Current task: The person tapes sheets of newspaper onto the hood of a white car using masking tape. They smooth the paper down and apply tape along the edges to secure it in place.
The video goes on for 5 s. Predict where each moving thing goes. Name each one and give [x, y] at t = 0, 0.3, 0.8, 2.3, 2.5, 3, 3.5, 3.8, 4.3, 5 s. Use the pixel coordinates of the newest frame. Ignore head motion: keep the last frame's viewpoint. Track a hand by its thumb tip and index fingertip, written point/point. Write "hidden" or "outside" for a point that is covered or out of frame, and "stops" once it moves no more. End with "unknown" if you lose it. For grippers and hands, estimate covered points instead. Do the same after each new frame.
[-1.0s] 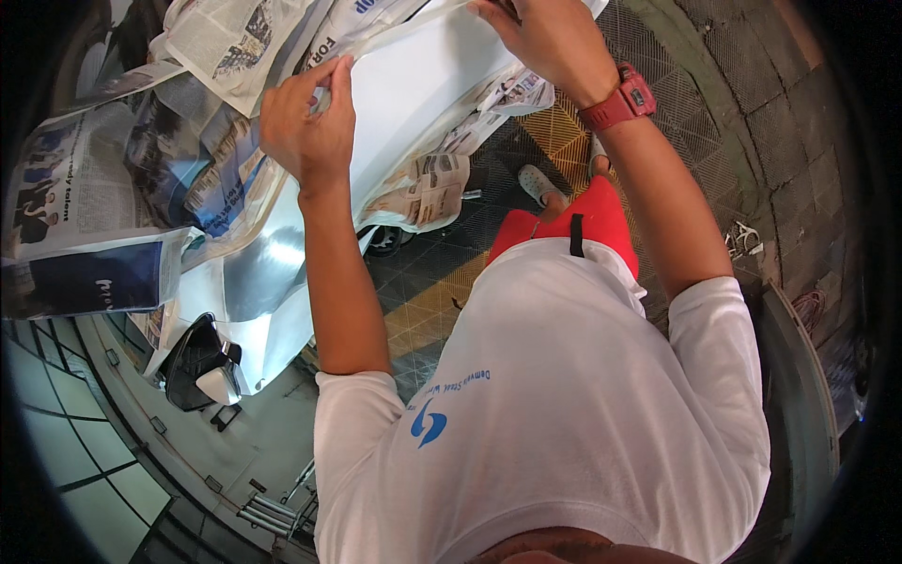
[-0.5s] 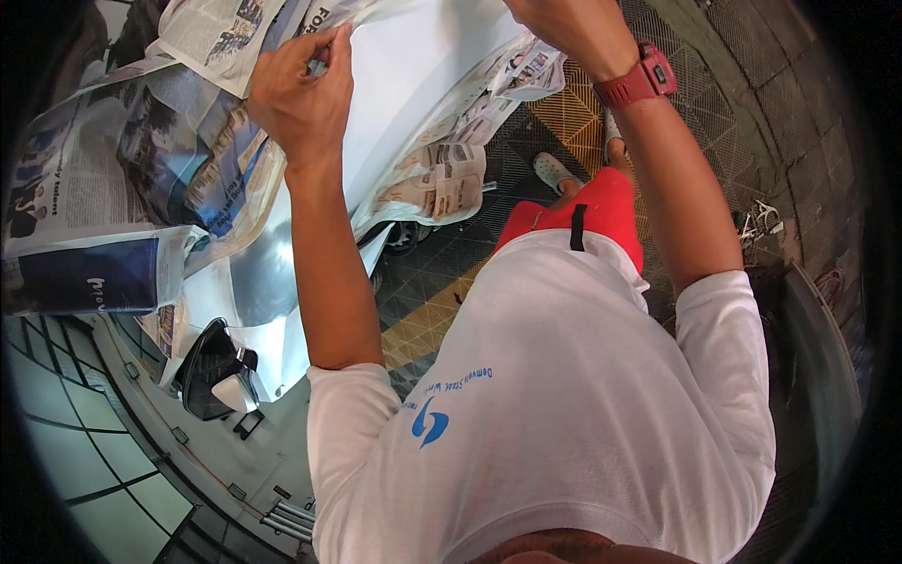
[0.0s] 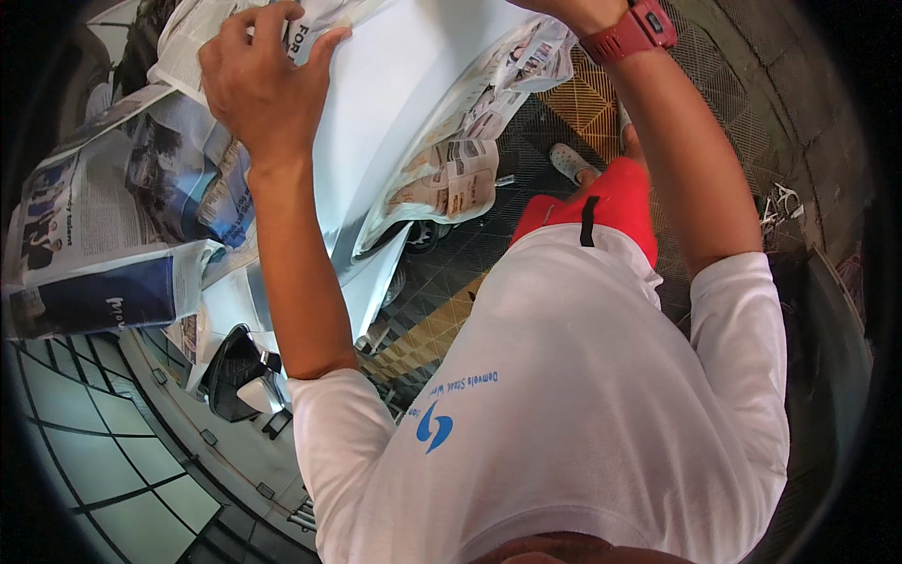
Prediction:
newspaper sheet with blue headline: [247, 21] [285, 9] [295, 0] outside outside outside outside outside outside outside
left hand: [343, 36]/[294, 18] [348, 35]/outside [346, 29]/outside outside outside outside outside outside outside unknown
right hand: outside outside outside outside outside outside outside outside outside outside/[700, 5]

